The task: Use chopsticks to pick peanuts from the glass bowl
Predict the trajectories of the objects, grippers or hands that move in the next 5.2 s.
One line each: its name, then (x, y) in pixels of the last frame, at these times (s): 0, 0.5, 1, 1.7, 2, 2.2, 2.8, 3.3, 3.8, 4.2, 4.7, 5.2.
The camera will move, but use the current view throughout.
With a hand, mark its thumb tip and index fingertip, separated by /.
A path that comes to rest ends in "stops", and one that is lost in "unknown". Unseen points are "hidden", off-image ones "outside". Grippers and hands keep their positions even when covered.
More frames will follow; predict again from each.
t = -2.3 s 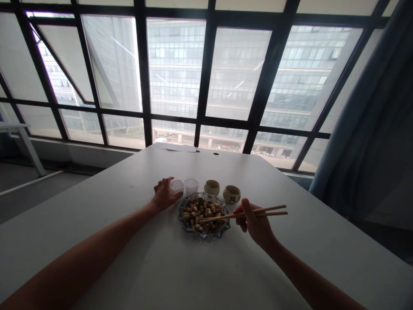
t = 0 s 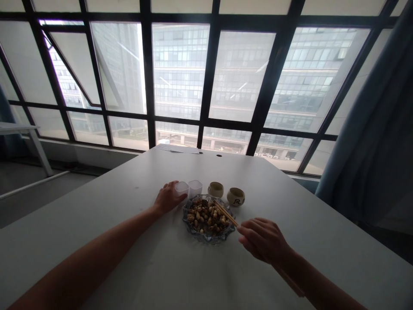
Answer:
pair of wooden chopsticks: (252, 242) (253, 246) (258, 217) (251, 241) (250, 232) (217, 218) (239, 201) (235, 208) (253, 202) (237, 208) (242, 206) (251, 198)
left hand: (185, 194)/(179, 183) (184, 194)/(179, 183) (178, 193)/(179, 180) (180, 194)/(180, 181) (180, 194)/(180, 181) (181, 195)/(181, 181) (184, 194)/(179, 181) (183, 193)/(179, 181) (187, 200)/(179, 207) (193, 203)/(180, 209) (195, 203)/(183, 209) (195, 202)/(183, 210)
right hand: (239, 237)/(237, 235) (237, 238)/(237, 238) (259, 202)/(248, 211) (238, 232)/(238, 233) (236, 221)/(234, 224) (210, 213)/(210, 214) (231, 187)/(227, 203) (222, 198)/(225, 215) (242, 186)/(244, 207) (225, 201)/(231, 216) (228, 196)/(234, 212) (239, 186)/(240, 203)

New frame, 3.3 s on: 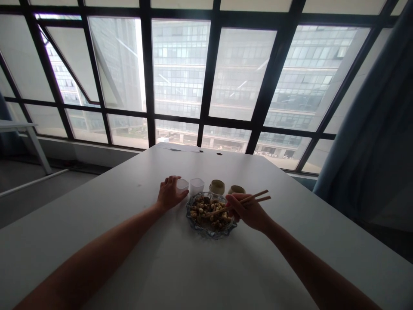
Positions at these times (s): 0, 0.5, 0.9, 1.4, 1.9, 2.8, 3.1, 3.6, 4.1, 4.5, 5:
pair of wooden chopsticks: (239, 204) (257, 199) (241, 204) (245, 203) (255, 195) (246, 201) (245, 202) (247, 203) (249, 202) (257, 190) (259, 188)
left hand: (186, 190)/(181, 179) (191, 197)/(183, 205) (197, 200)/(183, 206) (199, 200)/(186, 206) (199, 199)/(187, 207) (199, 200)/(188, 208) (198, 200)/(188, 208) (199, 200)/(189, 208) (199, 200)/(188, 207) (198, 200)/(183, 204) (186, 190)/(182, 178)
right hand: (227, 195)/(229, 211) (246, 183)/(247, 203) (229, 197)/(234, 213) (232, 194)/(238, 209) (243, 184)/(243, 199) (234, 193)/(241, 208) (232, 196)/(240, 210) (232, 199)/(241, 212) (232, 201)/(241, 213) (251, 179)/(248, 191) (256, 177)/(252, 188)

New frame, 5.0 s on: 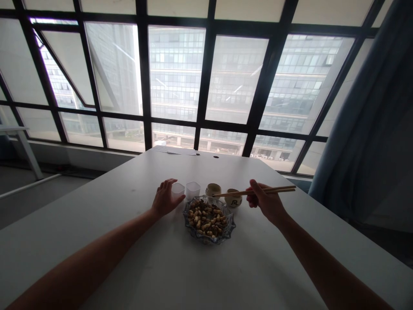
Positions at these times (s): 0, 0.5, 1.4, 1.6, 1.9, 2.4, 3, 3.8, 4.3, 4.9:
pair of wooden chopsticks: (254, 192) (252, 196) (259, 187) (260, 187) (258, 194) (244, 195) (239, 201) (242, 213) (239, 209) (250, 199)
small translucent plastic cup: (193, 190) (193, 190) (194, 188) (195, 187) (200, 180) (198, 180) (195, 188) stops
left hand: (181, 194)/(177, 182) (176, 194)/(177, 179) (196, 193)/(194, 178) (195, 194)/(196, 178) (196, 188)/(203, 172) (198, 187)/(199, 173) (197, 189)/(195, 185) (190, 204)/(180, 210) stops
right hand: (250, 180)/(248, 192) (242, 186)/(241, 196) (260, 174)/(255, 186) (262, 174)/(255, 186) (249, 181)/(244, 192) (234, 185)/(232, 197) (221, 197)/(228, 209) (230, 206)/(239, 217) (226, 201)/(234, 214) (237, 189)/(242, 204)

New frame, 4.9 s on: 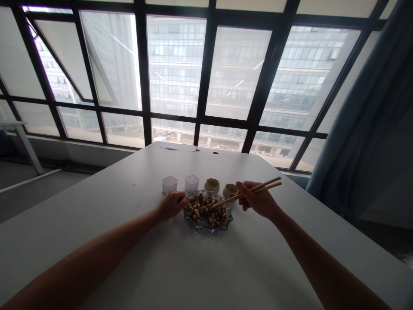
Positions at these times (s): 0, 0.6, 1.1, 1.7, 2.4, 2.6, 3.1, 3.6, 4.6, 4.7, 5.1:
pair of wooden chopsticks: (247, 193) (239, 197) (245, 192) (255, 186) (252, 190) (253, 189) (253, 189) (222, 186) (229, 201) (232, 198) (241, 201)
left hand: (188, 198)/(178, 204) (187, 198)/(178, 204) (187, 199)/(178, 204) (188, 198)/(188, 194) (177, 188)/(172, 175) (175, 188)/(167, 176) (174, 188)/(172, 174) (178, 189)/(177, 174) (181, 193)/(178, 178) stops
right hand: (234, 183)/(239, 197) (228, 184)/(236, 200) (237, 178)/(239, 193) (251, 171)/(251, 185) (245, 175)/(243, 190) (247, 174)/(246, 189) (251, 173)/(248, 187) (213, 174)/(211, 187) (215, 194)/(222, 206) (219, 193)/(225, 205) (230, 189)/(236, 206)

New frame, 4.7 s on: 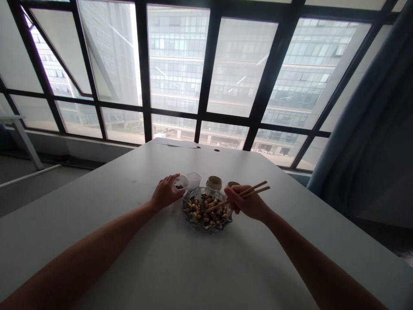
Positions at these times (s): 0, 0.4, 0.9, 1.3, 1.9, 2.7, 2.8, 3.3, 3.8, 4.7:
pair of wooden chopsticks: (237, 197) (247, 200) (244, 195) (243, 202) (245, 197) (246, 207) (246, 203) (256, 186) (258, 194) (259, 189)
left hand: (183, 191)/(180, 176) (184, 191)/(181, 177) (183, 192)/(182, 177) (184, 192)/(181, 177) (183, 192)/(182, 177) (184, 192)/(182, 178) (184, 192)/(182, 177) (183, 192)/(182, 177) (184, 192)/(182, 177) (189, 182)/(184, 170)
right hand: (223, 192)/(229, 204) (236, 187)/(241, 205) (233, 185)/(232, 197) (231, 189)/(235, 207) (231, 188)/(236, 204) (224, 203)/(237, 217) (228, 197)/(236, 211) (255, 168)/(253, 184) (248, 182)/(248, 195) (252, 173)/(251, 191)

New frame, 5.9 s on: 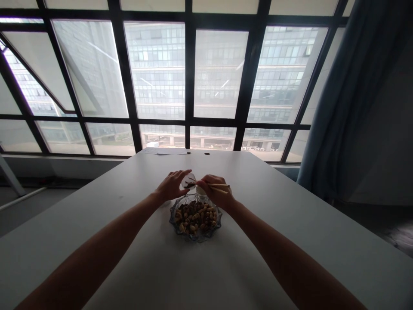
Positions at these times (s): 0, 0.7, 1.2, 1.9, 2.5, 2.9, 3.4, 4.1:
pair of wooden chopsticks: (210, 185) (227, 192) (229, 199) (225, 226) (227, 221) (225, 226) (231, 207) (232, 206)
small translucent plastic cup: (188, 182) (184, 188) stops
left hand: (189, 188)/(191, 171) (186, 192)/(186, 179) (178, 196)/(178, 196) (173, 202)/(175, 204) stops
right hand: (196, 182)/(202, 189) (214, 178)/(219, 198) (219, 189)/(219, 202) (210, 217)/(217, 232) (215, 212)/(218, 227) (209, 219)/(219, 233) (222, 198)/(223, 210) (229, 194)/(229, 204)

